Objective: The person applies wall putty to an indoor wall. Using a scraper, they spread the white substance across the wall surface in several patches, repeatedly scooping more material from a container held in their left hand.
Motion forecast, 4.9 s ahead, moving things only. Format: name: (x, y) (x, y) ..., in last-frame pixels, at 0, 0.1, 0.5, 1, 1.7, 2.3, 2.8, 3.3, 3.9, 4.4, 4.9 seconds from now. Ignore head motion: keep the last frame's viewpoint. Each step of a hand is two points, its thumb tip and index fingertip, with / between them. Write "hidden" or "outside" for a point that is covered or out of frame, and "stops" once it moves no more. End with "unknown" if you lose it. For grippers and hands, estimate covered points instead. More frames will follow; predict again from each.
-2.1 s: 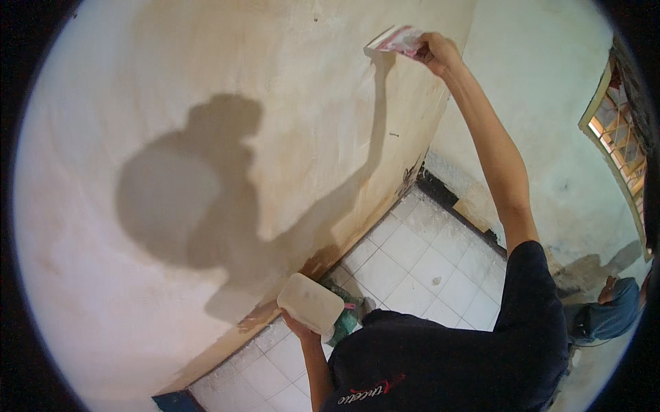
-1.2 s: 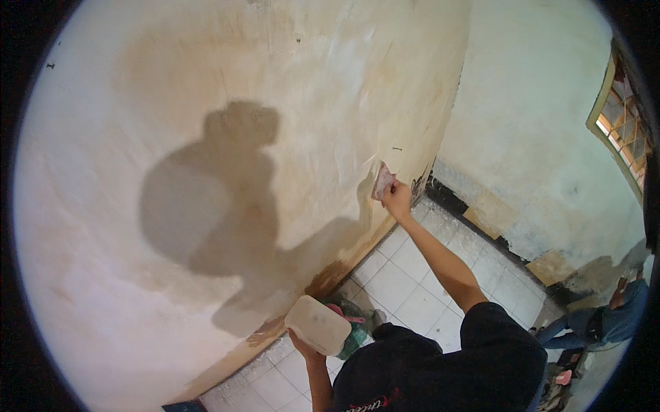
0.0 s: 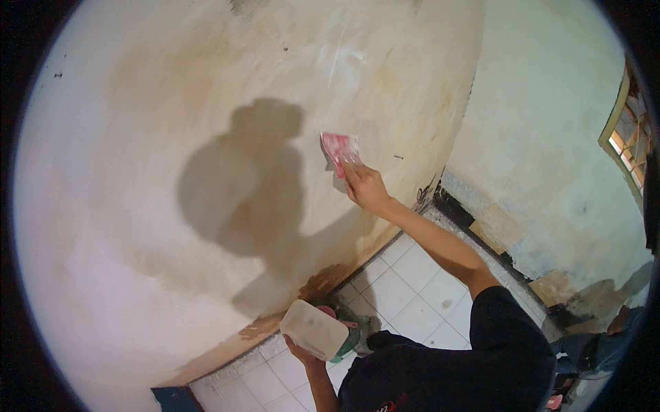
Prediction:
red plastic putty scraper: (339, 149) (354, 172) (359, 142) (402, 13) (348, 150) outside (347, 174) (341, 60) (366, 171) (378, 225) (336, 140)
white plastic putty container: (313, 330) (315, 339) hidden hidden (312, 358) (309, 363) (311, 358) (314, 370) (302, 369) (309, 364) (307, 366)
right hand: (349, 179)/(344, 163) (360, 191)/(360, 178) (373, 130)/(367, 131) (412, 13)/(408, 13) (368, 153)/(358, 143) (375, 20)/(365, 1) (366, 186)/(357, 177) (358, 56)/(348, 39) (381, 175)/(379, 172) (380, 221)/(379, 221) (365, 136)/(353, 126)

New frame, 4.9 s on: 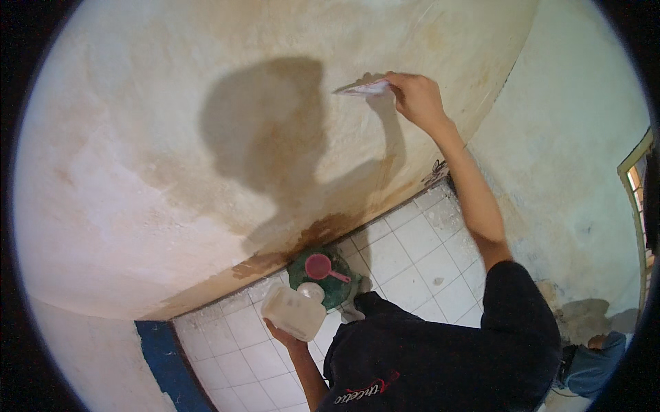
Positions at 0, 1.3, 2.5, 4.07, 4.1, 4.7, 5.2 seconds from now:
red plastic putty scraper: (364, 89) (376, 84) outside (334, 8) outside outside outside
white plastic putty container: (293, 312) (296, 308) (297, 304) (296, 294) stops
left hand: (264, 319)/(276, 300) (267, 314)/(278, 295) (269, 311)/(279, 290) (268, 301)/(278, 281) stops
right hand: (394, 90)/(384, 78) (386, 114)/(378, 97) outside (362, 30)/(352, 11) (367, 26)/(359, 7) outside (338, 35)/(338, 18)

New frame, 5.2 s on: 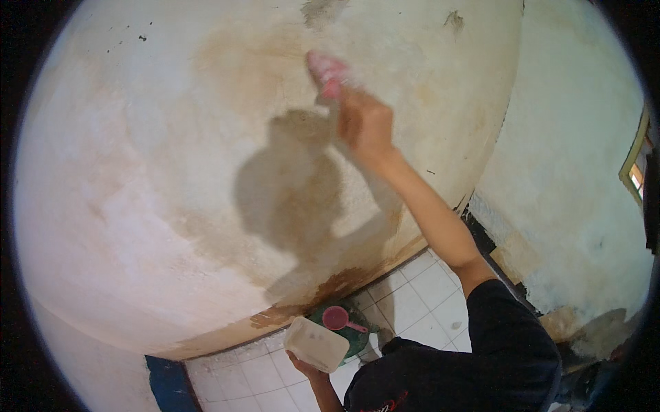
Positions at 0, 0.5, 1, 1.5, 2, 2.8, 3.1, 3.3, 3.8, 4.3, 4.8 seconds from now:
red plastic putty scraper: (329, 73) (388, 66) (283, 127) (295, 159) (330, 95) (272, 150) outside (279, 47) (285, 37) (291, 34) (304, 27)
white plastic putty container: (317, 344) (316, 349) (314, 353) (306, 360) (309, 373) (305, 370) (305, 369) (305, 363) (311, 358) (314, 348) (317, 337)
left hand: (287, 351)/(296, 332) (286, 356)/(297, 338) (283, 361)/(294, 341) (277, 368)/(286, 349) (281, 382)/(288, 363) (277, 379)/(284, 360) (277, 378)/(284, 358) (276, 373)/(284, 354) (281, 367)/(288, 346) unknown
right hand: (341, 108)/(340, 93) (395, 91)/(392, 83) (298, 142)/(287, 132) (314, 181)/(304, 173) (332, 131)/(329, 120) (290, 163)/(276, 150) (358, 15)/outside (280, 81)/(270, 66) (283, 70)/(281, 63) (291, 71)/(289, 67) (302, 66)/(298, 58)

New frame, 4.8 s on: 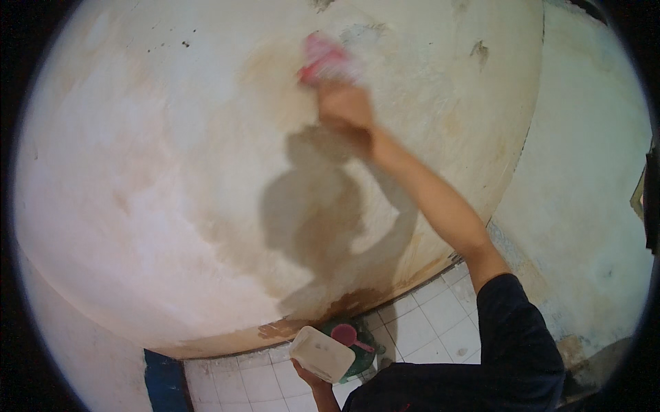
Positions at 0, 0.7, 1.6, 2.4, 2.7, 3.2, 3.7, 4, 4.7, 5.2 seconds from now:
red plastic putty scraper: (328, 61) (263, 94) (276, 86) (353, 43) (259, 124) (319, 102) (218, 115) (262, 70) (261, 108) (295, 95)
white plastic putty container: (322, 354) (300, 342) (262, 356) (270, 352) (266, 358) stops
left hand: (291, 358)/(301, 342) (270, 343)/(282, 328) (235, 352)/(250, 341) (243, 347)/(258, 337) (239, 353)/(255, 343) (236, 359)/(251, 348) (235, 355)/(250, 344) (240, 356)/(254, 344) (234, 357)/(250, 346) (240, 356)/(254, 345)
right hand: (325, 100)/(322, 91) (283, 108)/(273, 88) (292, 123)/(278, 97) (358, 58)/(356, 42) (277, 149)/(273, 135) (326, 134)/(326, 124) (223, 154)/(217, 144) (275, 94)/(268, 79) (260, 145)/(258, 144) (293, 132)/(289, 119)

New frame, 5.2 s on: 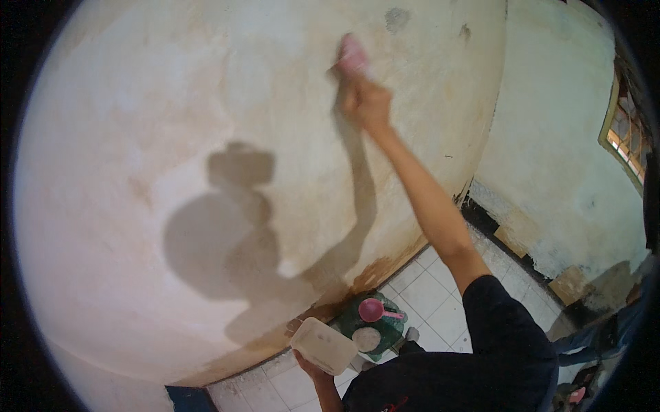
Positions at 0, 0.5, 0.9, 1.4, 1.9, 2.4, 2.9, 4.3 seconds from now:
red plastic putty scraper: (353, 57) (405, 63) (419, 65) (362, 91) (393, 109) (351, 139) (351, 164) (349, 116)
white plastic putty container: (324, 346) (335, 341) (336, 332) (335, 337) (334, 339) (329, 342) (326, 348) (319, 342)
left hand: (293, 349)/(303, 333) (304, 342)/(315, 326) (305, 333)/(317, 318) (304, 340)/(316, 325) (302, 342)/(314, 327) (298, 345)/(309, 330) (295, 351)/(306, 336) (289, 348)/(298, 331)
right hand: (349, 88)/(346, 76) (400, 82)/(397, 69) (420, 80)/(420, 68) (371, 117)/(371, 104) (390, 122)/(393, 106) (365, 170)/(359, 158) (357, 183)/(356, 175) (366, 144)/(363, 130)

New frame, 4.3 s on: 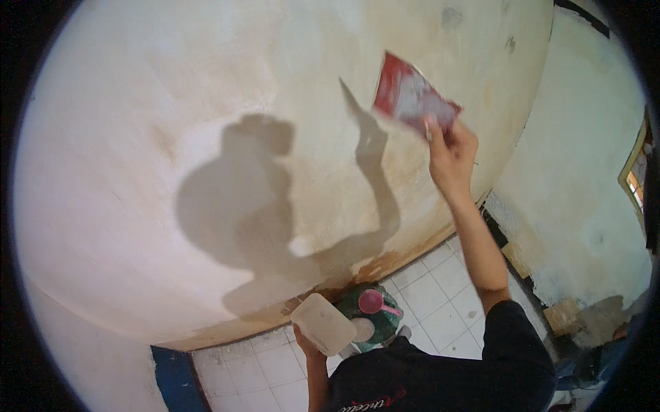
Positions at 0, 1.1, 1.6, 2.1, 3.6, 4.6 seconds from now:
red plastic putty scraper: (412, 97) (393, 31) (358, 219) (347, 245) (327, 220) (221, 71)
white plastic putty container: (324, 323) (326, 311) (344, 241) (346, 250) (309, 299) (304, 300)
left hand: (292, 324)/(305, 309) (294, 312)/(307, 296) (314, 244)/(329, 231) (316, 253)/(334, 242) (275, 305)/(292, 286) (271, 304)/(289, 288)
right hand: (424, 127)/(423, 113) (407, 42)/(403, 28) (370, 215)/(364, 207) (357, 238)/(353, 231) (349, 224)/(338, 214) (239, 88)/(213, 78)

